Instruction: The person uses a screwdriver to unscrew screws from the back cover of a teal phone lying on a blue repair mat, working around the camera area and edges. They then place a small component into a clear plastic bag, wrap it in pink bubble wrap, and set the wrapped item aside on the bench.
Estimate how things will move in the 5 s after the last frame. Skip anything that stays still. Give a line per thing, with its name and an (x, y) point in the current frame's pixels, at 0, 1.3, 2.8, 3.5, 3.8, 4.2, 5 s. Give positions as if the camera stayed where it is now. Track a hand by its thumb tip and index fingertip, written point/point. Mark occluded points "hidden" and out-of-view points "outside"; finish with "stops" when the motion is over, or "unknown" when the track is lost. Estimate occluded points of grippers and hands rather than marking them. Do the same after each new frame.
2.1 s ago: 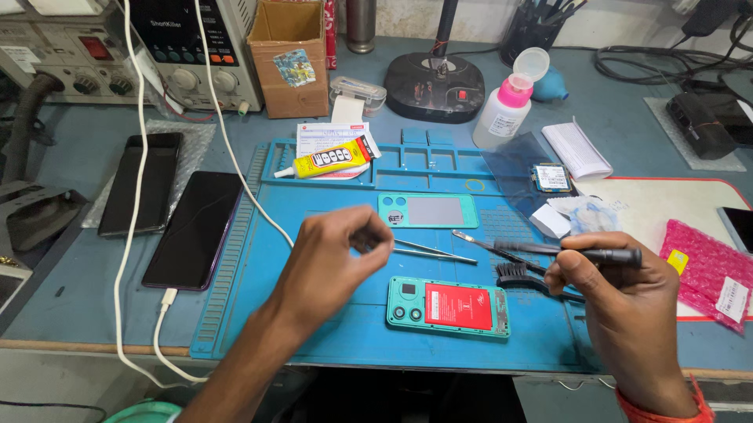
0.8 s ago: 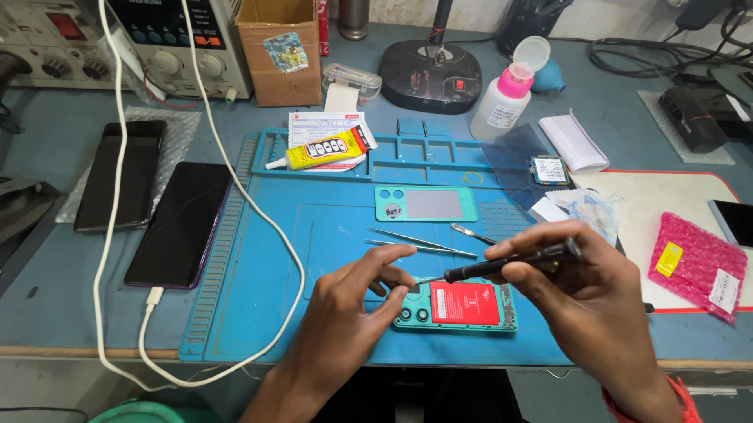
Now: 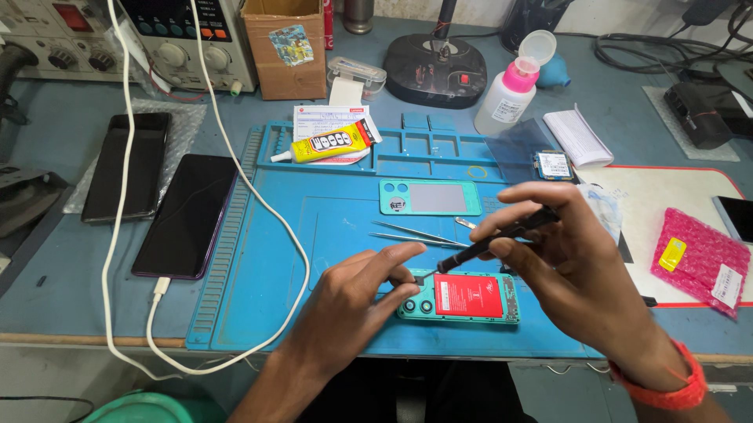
black precision screwdriver: (491, 242) (423, 240) (420, 236) (419, 233) (419, 232) (460, 216) (552, 243)
left hand: (415, 294)/(420, 248) (388, 290)/(401, 233) (407, 329)/(394, 268) (407, 327)/(394, 268) (406, 326)/(395, 265) (405, 326)/(395, 265) (390, 206)/(386, 199)
right hand: (496, 248)/(507, 197) (432, 247)/(410, 212) (415, 245)/(413, 223) (415, 234)/(425, 205) (410, 240)/(417, 212) (462, 219)/(479, 180) (557, 236)/(592, 216)

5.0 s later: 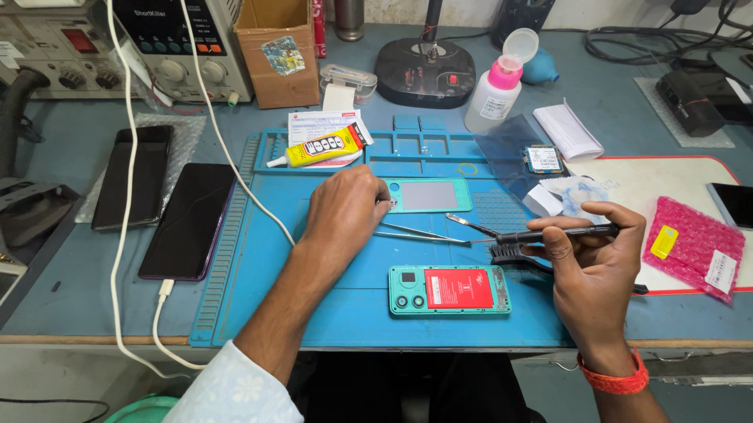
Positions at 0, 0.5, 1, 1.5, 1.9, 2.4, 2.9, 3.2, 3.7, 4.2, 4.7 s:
black precision screwdriver: (546, 236) (550, 238) (553, 238) (554, 238) (528, 243) (509, 248) (500, 239) (497, 234) (495, 226) (471, 230) (462, 223)
left hand: (388, 206)/(384, 200) (390, 197)/(381, 195) (399, 200)/(391, 191) (381, 261)/(384, 246) (415, 280)/(422, 238) (431, 293)/(439, 239) (431, 286)/(445, 238) (436, 283)/(447, 234) (435, 274)/(449, 223) (424, 278)/(438, 216) (398, 264)/(410, 215)
right hand: (550, 229)/(585, 207) (555, 230)/(591, 207) (558, 232)/(598, 208) (559, 230)/(600, 208) (531, 246)/(568, 205) (512, 250)/(540, 208) (503, 248)/(514, 187) (502, 241)/(510, 178) (491, 235)/(505, 172) (471, 236)/(475, 187) (465, 230)/(460, 176)

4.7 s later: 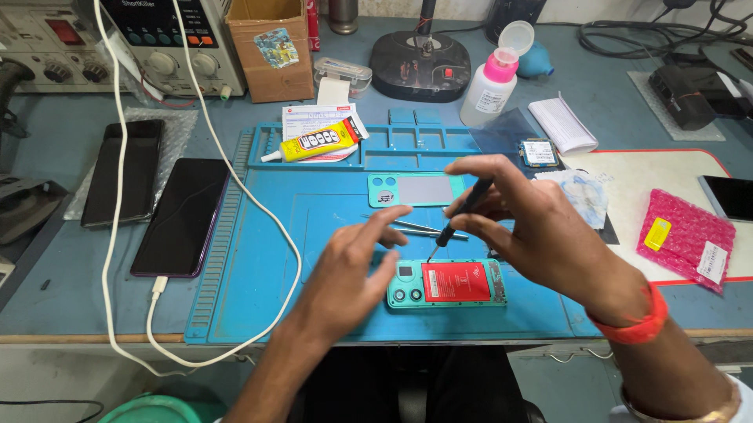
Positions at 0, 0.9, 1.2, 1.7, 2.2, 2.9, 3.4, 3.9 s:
black precision screwdriver: (459, 217) (451, 216) (448, 216) (444, 217) (441, 219) (433, 218) (440, 218) (439, 220)
left hand: (395, 258)/(406, 209) (376, 268)/(371, 263) (375, 264)/(369, 258) (376, 254)/(373, 249) (373, 256)/(372, 243) stops
right hand: (462, 224)/(457, 170) (441, 220)/(440, 177) (445, 221)/(452, 187) (438, 226)/(440, 185) (429, 226)/(424, 184) (427, 229)/(435, 186) (425, 227)/(425, 179) (428, 230)/(422, 190)

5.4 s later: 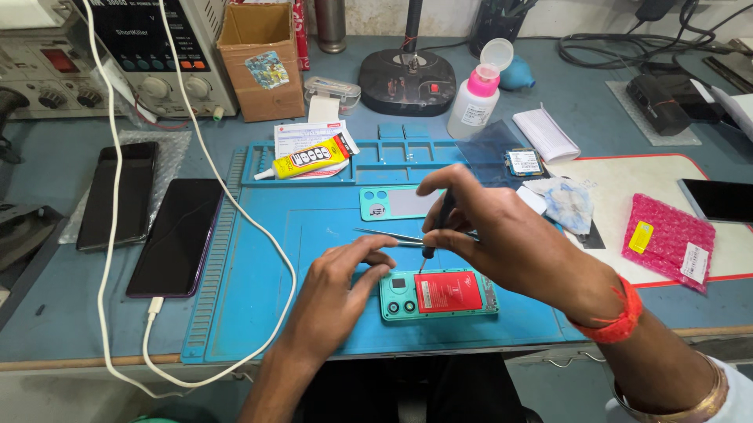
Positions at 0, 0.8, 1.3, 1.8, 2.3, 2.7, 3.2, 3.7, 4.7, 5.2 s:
black precision screwdriver: (438, 228) (465, 217) (473, 231) (467, 230) (468, 227) (464, 227) (461, 234) stops
left hand: (387, 271)/(393, 241) (422, 272)/(416, 231) (426, 285)/(448, 242) (424, 279)/(435, 234) (379, 234)/(385, 207) (375, 216)/(369, 208) (371, 212)/(364, 211) (373, 212)/(364, 209) (374, 208)/(366, 208) (380, 211)/(374, 207)
right hand: (427, 243)/(429, 195) (463, 232)/(475, 181) (473, 243)/(475, 198) (471, 241)/(462, 193) (460, 230)/(471, 190) (461, 232)/(464, 193) (454, 243)/(446, 208) (459, 242)/(463, 203) (451, 242)/(451, 204) (456, 240)/(462, 203)

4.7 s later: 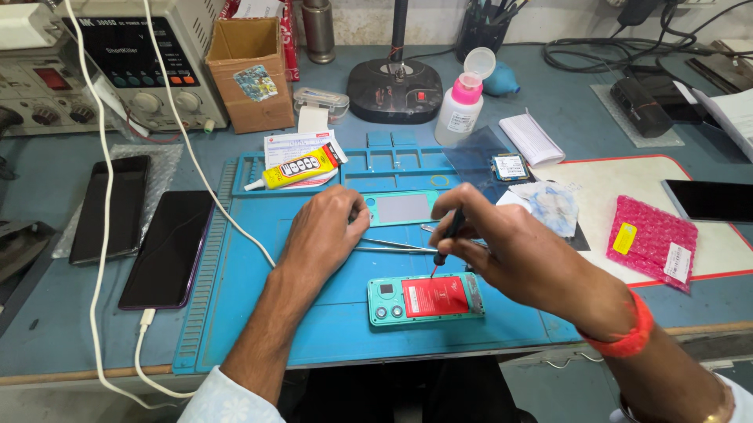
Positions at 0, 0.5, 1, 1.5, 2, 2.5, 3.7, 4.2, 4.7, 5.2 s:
black precision screwdriver: (448, 240) (449, 238) (447, 240) (449, 236) (451, 237) (449, 238) (451, 237) (455, 234) (477, 225) (487, 232)
left hand: (365, 215)/(359, 215) (372, 218)/(366, 214) (369, 226)/(366, 218) (362, 244)/(373, 231) (360, 263)/(367, 253) (357, 265)/(368, 253) (355, 256)/(352, 222) (367, 258)/(364, 221) (409, 286)/(395, 235) (432, 295)/(425, 238)
right hand: (439, 247)/(438, 210) (445, 245)/(450, 209) (442, 247)/(436, 211) (446, 244)/(449, 207) (440, 241)/(443, 203) (442, 244)/(438, 209) (449, 245)/(446, 205) (454, 241)/(454, 195) (474, 233)/(495, 177) (482, 243)/(500, 180)

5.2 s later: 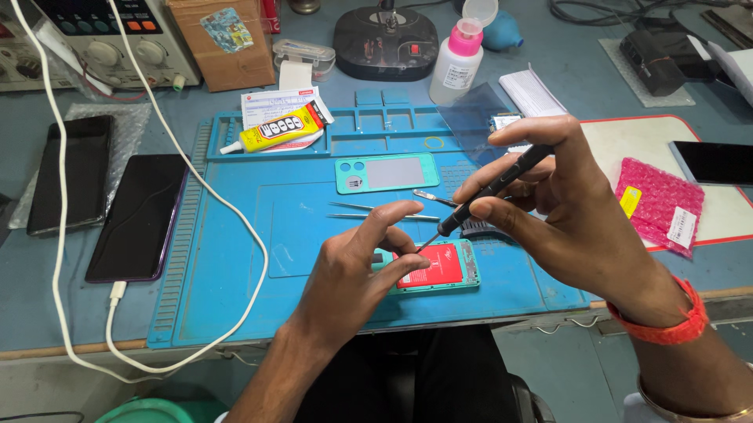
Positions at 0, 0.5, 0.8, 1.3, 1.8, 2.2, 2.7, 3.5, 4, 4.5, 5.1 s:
black precision screwdriver: (484, 196) (501, 198) (508, 198) (506, 202) (499, 202) (476, 207) (475, 206) (477, 208) (478, 201) (472, 208) (477, 202)
teal phone with red battery: (419, 267) (419, 267) (419, 267) (419, 267) (417, 267) (398, 275) stops
left hand: (424, 264)/(418, 204) (443, 262)/(457, 210) (444, 258)/(478, 203) (444, 261)/(475, 201) (437, 302)/(444, 217) (417, 311)/(421, 229) (352, 237)/(350, 214) (363, 231)/(355, 229) (364, 236)/(362, 231) (379, 244)/(383, 228) (401, 258)/(403, 240)
right hand: (478, 209)/(500, 139) (499, 211)/(512, 148) (508, 205)/(515, 152) (504, 214)/(507, 164) (496, 210)/(503, 153) (476, 217)/(476, 166) (473, 214)/(465, 160) (467, 218)/(465, 179) (471, 209)/(486, 164) (466, 217)/(459, 176) (467, 208)/(473, 155)

